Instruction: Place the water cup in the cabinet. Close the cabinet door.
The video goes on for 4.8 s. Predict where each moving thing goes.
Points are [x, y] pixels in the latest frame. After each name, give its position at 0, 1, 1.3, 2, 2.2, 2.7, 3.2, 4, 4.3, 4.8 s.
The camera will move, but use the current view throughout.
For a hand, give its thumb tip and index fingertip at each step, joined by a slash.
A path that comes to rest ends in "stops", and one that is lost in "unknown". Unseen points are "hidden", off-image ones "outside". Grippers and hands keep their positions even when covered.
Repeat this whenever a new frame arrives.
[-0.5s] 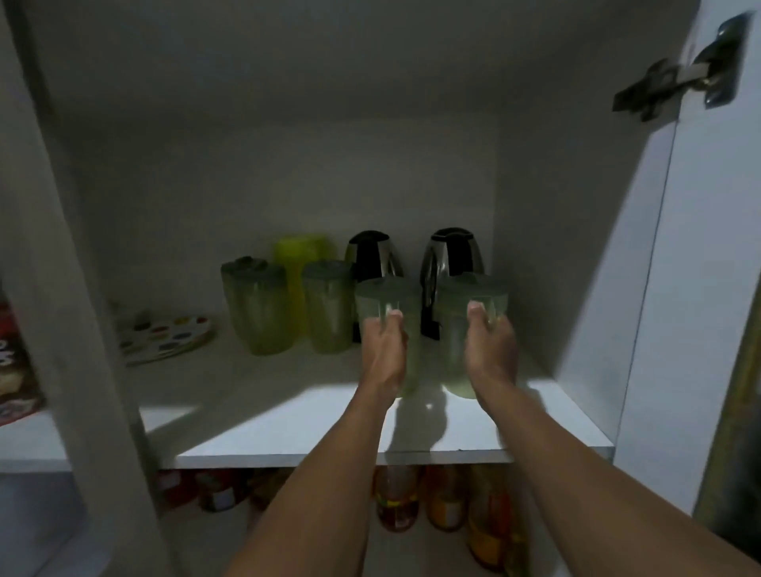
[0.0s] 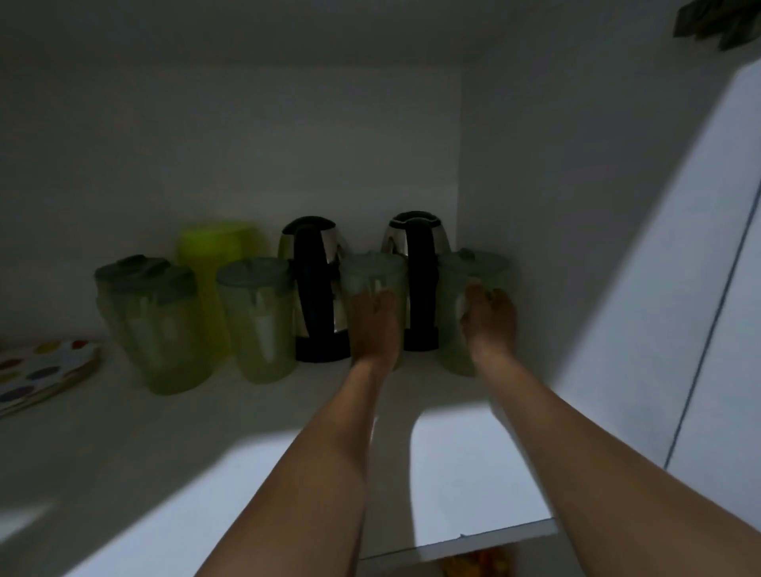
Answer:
wood-framed glass cabinet door: [728, 393] [728, 393] [728, 393] [728, 393] [728, 393] outside outside hidden outside [389, 464]
left hand: [393, 296]/[381, 308] [405, 377]/[338, 358] [418, 534]/[314, 440] unknown
right hand: [468, 277]/[461, 301] [491, 366]/[512, 354] [555, 516]/[582, 437] unknown

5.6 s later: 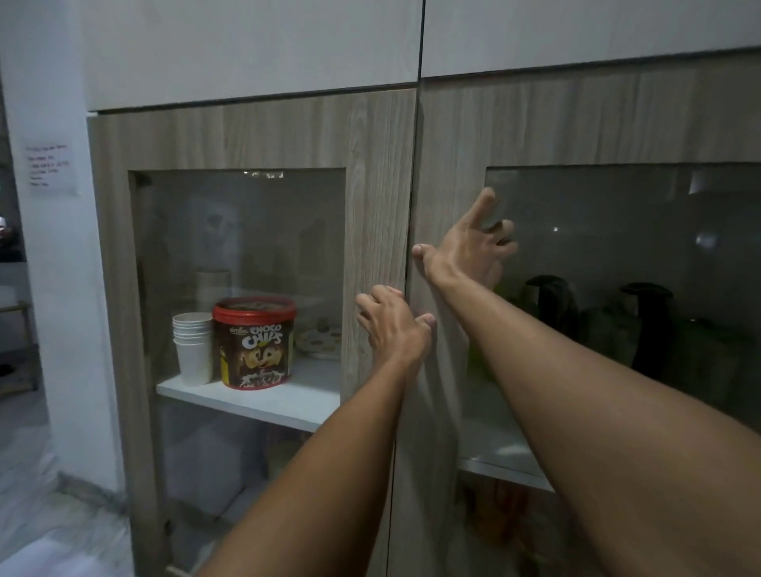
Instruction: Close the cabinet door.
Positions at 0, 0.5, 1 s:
wood-framed glass cabinet door: [601, 363] [625, 383] [704, 481]
left hand: [430, 314]/[397, 294] [411, 337]/[400, 300] [377, 424]/[366, 377]
right hand: [420, 242]/[484, 194] [451, 271]/[494, 194] [442, 325]/[485, 260]

